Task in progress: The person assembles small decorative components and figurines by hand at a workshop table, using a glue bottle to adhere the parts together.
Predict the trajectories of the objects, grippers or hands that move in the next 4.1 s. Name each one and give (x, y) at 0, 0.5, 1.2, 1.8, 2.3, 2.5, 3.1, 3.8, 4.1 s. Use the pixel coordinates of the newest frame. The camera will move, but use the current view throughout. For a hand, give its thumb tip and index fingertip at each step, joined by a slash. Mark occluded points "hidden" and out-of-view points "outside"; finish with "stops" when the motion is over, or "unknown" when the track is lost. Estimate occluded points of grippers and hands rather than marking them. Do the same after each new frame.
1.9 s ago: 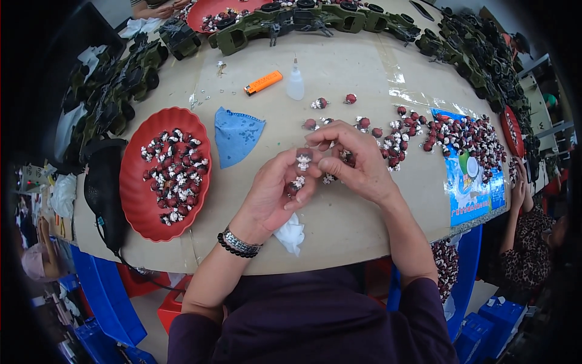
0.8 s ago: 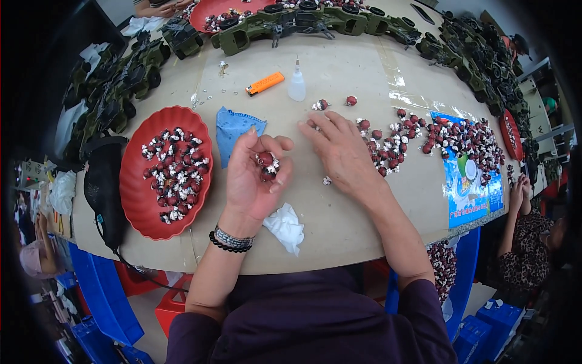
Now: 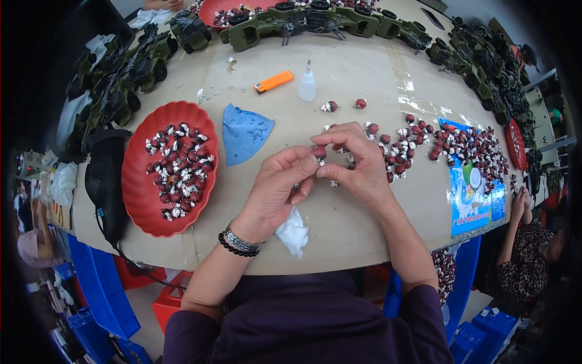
red and white figurine: (336, 128) (336, 128) (336, 128) (336, 128) (336, 128) (336, 128) (336, 128) (328, 154) (325, 158)
left hand: (314, 158)/(319, 155) (312, 155)/(320, 161) (313, 160)/(317, 155) (312, 162)/(313, 162) (314, 165)/(315, 163) (314, 165)/(315, 165) (302, 152)/(321, 154) (300, 147)/(315, 156) (311, 155)/(316, 165)
right hand: (318, 172)/(318, 140) (317, 176)/(317, 141) (327, 159)/(322, 148) (325, 157)/(321, 153) (328, 163)/(326, 160) (328, 161)/(325, 159) (355, 134)/(350, 115) (337, 149)/(330, 143) (331, 152)/(323, 151)

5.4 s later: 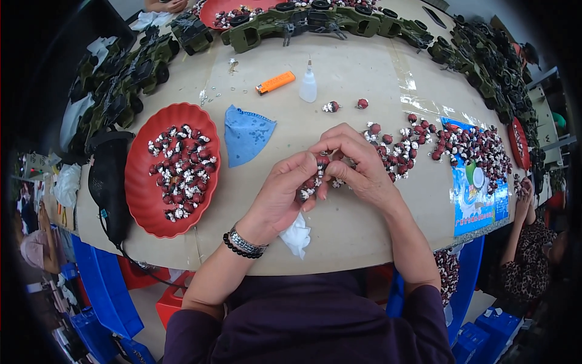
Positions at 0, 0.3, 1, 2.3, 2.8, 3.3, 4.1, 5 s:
red and white figurine: (331, 106) (331, 106) hidden (318, 156) (313, 162) hidden hidden hidden
red and white figurine: (362, 104) (362, 104) (362, 104) (362, 104) (362, 104) (352, 120) (332, 151) (322, 160)
left hand: (313, 154)/(327, 167) (301, 159)/(321, 161) (304, 146)/(322, 159) (312, 154)/(324, 163) (308, 154)/(333, 165) (303, 158)/(327, 170) (313, 152)/(323, 148) (304, 152)/(323, 161)
right hand: (329, 160)/(317, 147) (357, 123)/(349, 95) (346, 141)/(342, 128) (325, 156)/(316, 141) (323, 166)/(316, 149) (361, 125)/(353, 103) (333, 158)/(329, 136) (314, 174)/(324, 153)

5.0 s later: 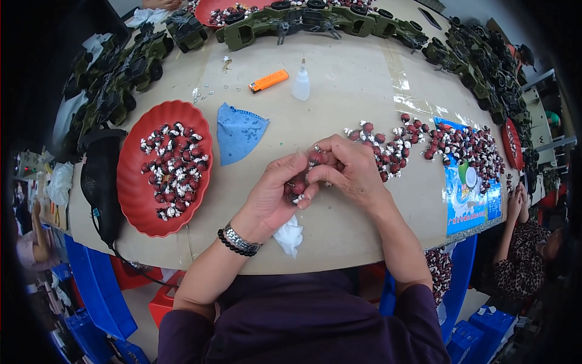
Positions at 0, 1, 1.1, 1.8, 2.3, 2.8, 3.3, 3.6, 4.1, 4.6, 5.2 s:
bunch of red and white figurines: (296, 187) (277, 174) (272, 168) hidden hidden hidden hidden hidden hidden hidden hidden
red and white figurine: (353, 135) (353, 135) (353, 135) (340, 136) (325, 166) (316, 164) (309, 161) (301, 177) (297, 193) (297, 192) (305, 191)
red and white figurine: hidden (342, 147) (342, 147) (342, 147) (342, 147) (342, 147) (342, 147) (340, 147) (323, 169) (319, 166) (316, 164)
left hand: (298, 150)/(316, 160) (279, 141)/(299, 153) (267, 137)/(288, 143) (263, 136)/(259, 127) (315, 164)/(326, 163) (307, 156)/(323, 172) (297, 152)/(318, 169) (288, 149)/(309, 159) (315, 163)/(323, 170) (313, 161)/(322, 165) (304, 153)/(322, 165)
right hand: (308, 173)/(318, 151) (353, 136)/(356, 118) (362, 128)/(367, 113) (349, 137)/(344, 131) (327, 161)/(316, 157) (332, 153)/(314, 151) (356, 130)/(354, 123) (341, 152)/(339, 138) (319, 181)/(323, 151) (318, 176)/(320, 156) (325, 165)/(317, 152)

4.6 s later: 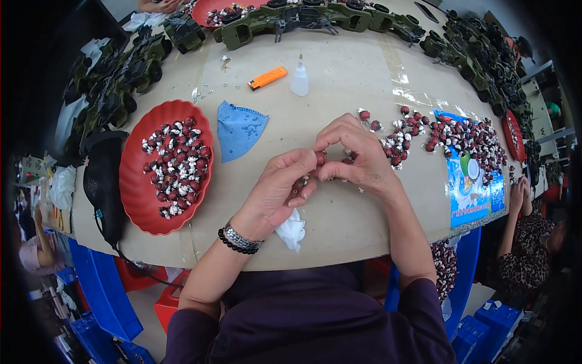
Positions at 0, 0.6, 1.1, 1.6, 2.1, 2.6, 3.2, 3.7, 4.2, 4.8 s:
red and white figurine: hidden (356, 121) (352, 123) (325, 155) (324, 159) (318, 157) (310, 166) hidden hidden hidden
red and white figurine: hidden hidden hidden hidden (362, 125) (362, 125) (362, 125) (340, 136) (325, 157) (319, 155)
left hand: (314, 154)/(323, 159) (304, 147)/(323, 159) (299, 150)/(309, 178) (304, 146)/(321, 156) (315, 158)/(320, 167) (305, 149)/(322, 167) (303, 154)/(322, 169) (312, 151)/(326, 170) (316, 156)/(326, 173) (311, 151)/(325, 163)
right hand: (319, 170)/(320, 150) (325, 159)/(317, 146) (358, 126)/(361, 112) (333, 157)/(328, 146) (326, 150)/(318, 155) (328, 147)/(323, 149) (380, 110)/(376, 102) (353, 137)/(345, 130) (327, 144)/(323, 148) (322, 148)/(318, 147)

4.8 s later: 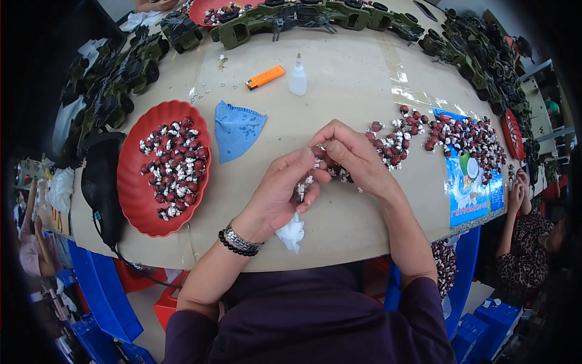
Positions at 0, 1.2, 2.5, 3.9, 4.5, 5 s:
red and white figurine: (376, 126) (362, 114) (317, 154) hidden hidden hidden
red and white figurine: hidden hidden hidden (364, 127) (318, 153) (317, 155)
left hand: (310, 151)/(324, 163) (300, 167)/(311, 150) (307, 150)/(321, 159) (295, 155)/(303, 179) (307, 153)/(316, 164) (309, 154)/(318, 165)
right hand: (321, 147)/(317, 147) (365, 120)/(363, 117) (319, 156)/(321, 150) (365, 129)/(370, 128) (322, 153)/(319, 152) (319, 157)/(324, 154)

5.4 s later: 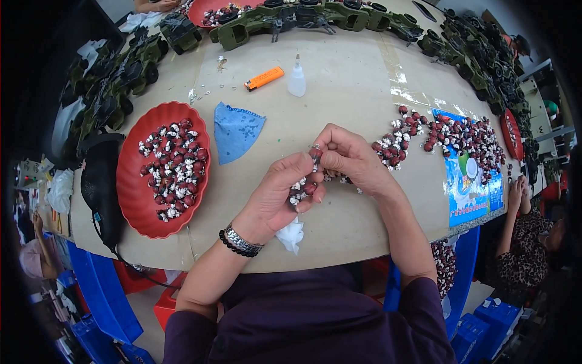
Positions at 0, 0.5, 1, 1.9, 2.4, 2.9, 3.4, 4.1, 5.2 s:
red and white figurine: (316, 156) (316, 157) (311, 158) (300, 155) hidden hidden hidden hidden hidden
red and white figurine: hidden hidden hidden hidden (339, 143) (326, 162) (323, 160) (316, 159) hidden
bunch of red and white figurines: (302, 190) (301, 190) (298, 187) (289, 184) (287, 180) (302, 192) (299, 194) (302, 190) hidden
left hand: (306, 155)/(314, 168) (308, 155)/(317, 167) (300, 147)/(318, 159) (286, 144)/(310, 156) (284, 143)/(295, 159) (316, 159)/(321, 171) (315, 161)/(323, 165) (306, 153)/(322, 163) (188, 119)/(182, 119)
right hand: (317, 156)/(317, 153) (316, 156)/(318, 155) (314, 163)/(317, 150) (337, 143)/(333, 135) (343, 146)/(342, 135) (325, 170)/(328, 142) (327, 168)/(327, 144) (323, 164)/(315, 148) (375, 145)/(373, 135)

